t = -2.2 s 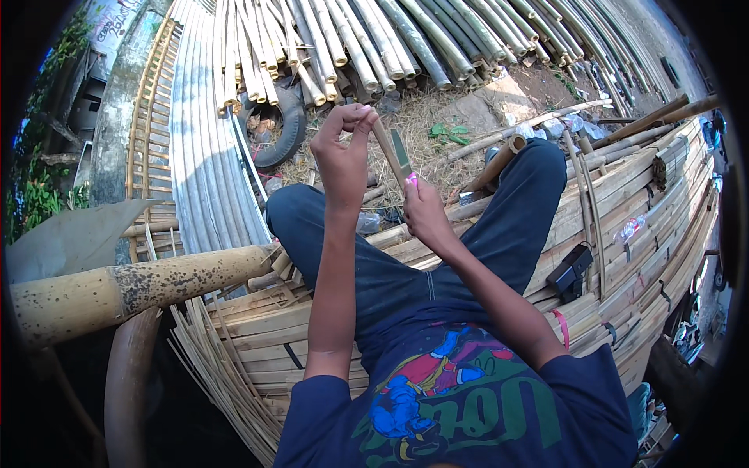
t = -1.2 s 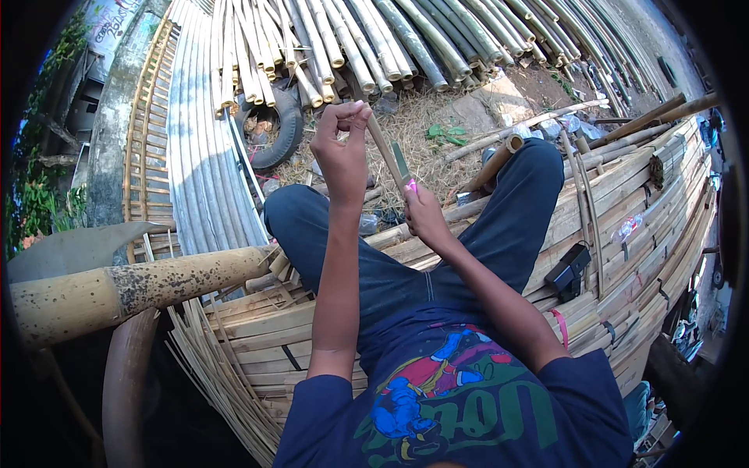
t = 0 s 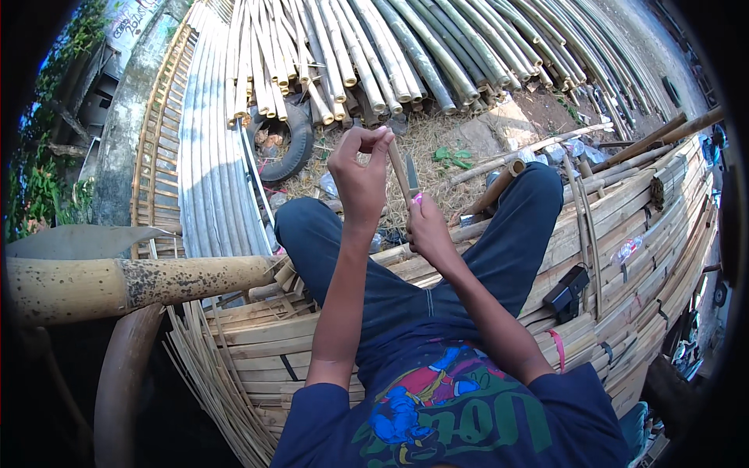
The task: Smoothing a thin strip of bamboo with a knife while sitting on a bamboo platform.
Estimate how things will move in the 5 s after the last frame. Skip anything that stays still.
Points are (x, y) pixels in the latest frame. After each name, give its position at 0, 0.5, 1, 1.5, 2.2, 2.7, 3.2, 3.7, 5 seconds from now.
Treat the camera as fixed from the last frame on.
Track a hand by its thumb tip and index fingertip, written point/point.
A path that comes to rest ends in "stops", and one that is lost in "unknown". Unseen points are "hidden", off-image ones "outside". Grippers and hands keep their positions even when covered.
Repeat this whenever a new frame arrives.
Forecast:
knife with pink handle: (415, 192) (414, 181) (407, 197) (411, 198) (417, 211) (410, 211) (402, 191) (397, 188) (409, 213)
left hand: (388, 130)/(380, 132) (395, 131)/(387, 133) (377, 131)/(371, 136) (384, 128)/(377, 132) (376, 131)/(371, 134) (364, 140)/(359, 139) (368, 141)/(361, 139) (362, 141)/(356, 142) (360, 141)/(354, 144)
right hand: (410, 195)/(411, 204) (411, 187)/(412, 195) (405, 201)/(409, 203) (409, 199)/(411, 203) (416, 214)/(419, 220) (410, 216)/(411, 222) (401, 202)/(402, 207) (397, 195)/(399, 203) (406, 215)/(411, 220)

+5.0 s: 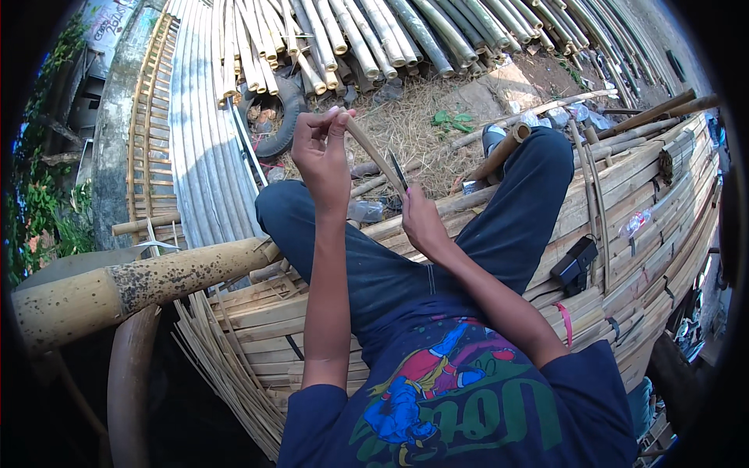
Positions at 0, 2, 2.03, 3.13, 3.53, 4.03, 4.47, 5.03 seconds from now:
thin bamboo strip: (385, 167) (370, 166) (369, 166) (370, 166) (377, 159) (387, 155) (390, 166) (381, 160)
knife with pink handle: (405, 185) (403, 193) (398, 191) (398, 187) (399, 190) (406, 182) (420, 207) (415, 201)
left hand: (342, 114)/(336, 117) (324, 117)/(318, 116) (323, 117)/(318, 117) (322, 115)/(319, 118) (334, 106)/(329, 108) (358, 101)/(352, 106) (351, 110)/(345, 112) (334, 103)/(330, 105)
right hand: (402, 188)/(408, 192) (403, 198)/(407, 201) (400, 194)/(404, 197) (402, 193)/(405, 197) (398, 197)/(401, 201) (405, 187)/(409, 192) (417, 210)/(420, 213) (415, 206)/(419, 209)

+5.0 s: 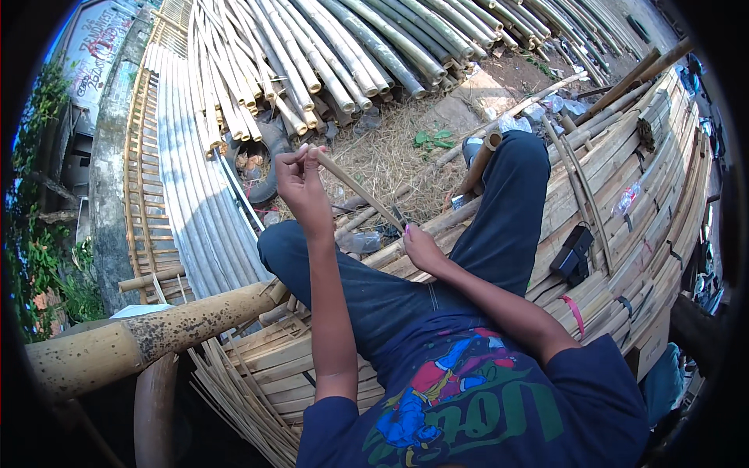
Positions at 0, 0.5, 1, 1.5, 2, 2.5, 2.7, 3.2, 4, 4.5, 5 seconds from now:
thin bamboo strip: (363, 193) (362, 196) (359, 199) (363, 201) (358, 190) (342, 179) (347, 186) (361, 189) (367, 189) (360, 199) (368, 192)
knife with pink handle: (406, 225) (407, 232) (418, 242) (417, 204) (376, 197) (352, 179) (368, 195) (385, 204) (377, 188) (381, 188) (384, 189)
left hand: (312, 147)/(308, 149) (300, 153)/(296, 156) (288, 154)/(285, 157) (298, 154)/(294, 155) (308, 141)/(306, 147) (308, 145)/(307, 152) (305, 146)/(304, 154) (321, 146)/(316, 148) (344, 161)/(339, 167) (350, 167)/(345, 169) (331, 170)/(330, 174)
right hand: (406, 229)/(411, 231) (406, 234)/(411, 237) (420, 248)/(422, 247) (415, 203)/(417, 209) (377, 203)/(382, 209) (352, 187)/(357, 195) (366, 201)/(371, 205) (385, 211)/(389, 217) (379, 196)/(385, 202) (359, 217)/(365, 218) (386, 195)/(393, 205)

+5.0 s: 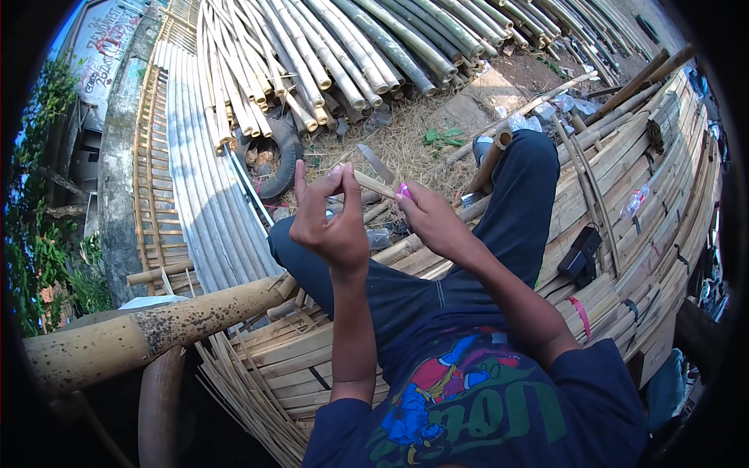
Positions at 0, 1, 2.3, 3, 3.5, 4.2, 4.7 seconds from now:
thin bamboo strip: (382, 188) (385, 191) (385, 189) (382, 185) (394, 201) (391, 193) (387, 198)
knife with pink handle: (397, 185) (403, 193) (399, 196) (390, 181) (425, 195) (398, 179) (395, 188)
left hand: (345, 165)/(344, 169) (359, 157)/(353, 151) (351, 154)/(350, 151) (353, 152)/(351, 150) (363, 145)/(356, 144) (372, 145)/(364, 150) (366, 149)/(356, 153)
right hand: (399, 191)/(406, 201) (404, 197)/(410, 206) (401, 201)/(402, 212) (390, 189)/(394, 198) (426, 200)/(430, 211) (395, 188)/(400, 202) (391, 191)/(398, 205)

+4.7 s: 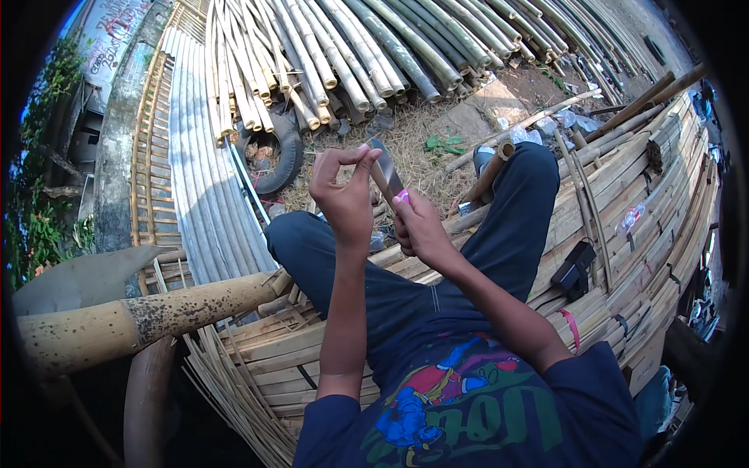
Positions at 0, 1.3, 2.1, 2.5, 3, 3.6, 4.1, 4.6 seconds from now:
thin bamboo strip: (390, 199) (382, 199) (388, 196) (393, 179) (375, 182) (404, 181) stops
knife with pink handle: (398, 190) (386, 177) (398, 145) (404, 176) (416, 227) (410, 141) (414, 160) hidden
left hand: (372, 149)/(363, 152) (363, 154)/(355, 154) (375, 109)/(370, 116) (376, 104)/(369, 108) (337, 108)/(330, 112) (401, 93)/(392, 97) (406, 92)/(395, 96) (391, 90)/(383, 94)
right hand: (394, 193)/(400, 207) (385, 184)/(387, 200) (394, 152)/(401, 159) (402, 181)/(406, 189) (419, 238)/(420, 247) (411, 154)/(420, 157) (416, 173)/(424, 176) (414, 191)/(419, 195)

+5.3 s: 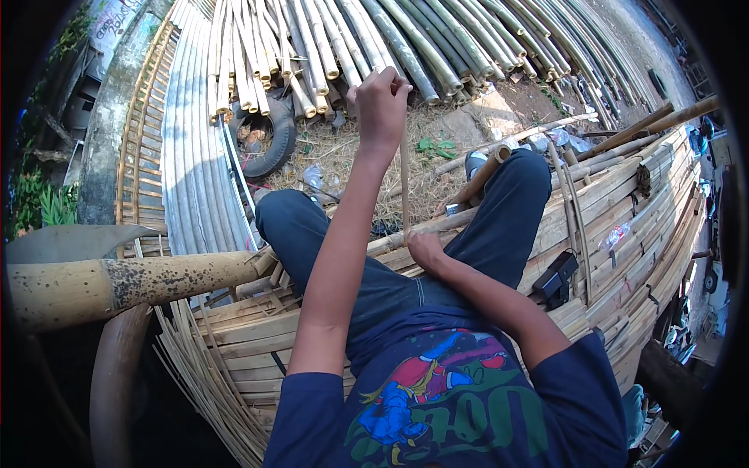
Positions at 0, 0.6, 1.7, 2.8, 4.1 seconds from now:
thin bamboo strip: (405, 167) (384, 172) (382, 176) (357, 178) (343, 192)
left hand: (406, 81)/(397, 82) (370, 84)/(361, 85) (362, 82)/(352, 82) (319, 101)/(311, 104) (277, 128)/(271, 131)
right hand: (412, 237)/(415, 237) (404, 220)/(407, 220) (424, 246)/(425, 245) (415, 232)/(419, 233) (403, 235)/(413, 242)

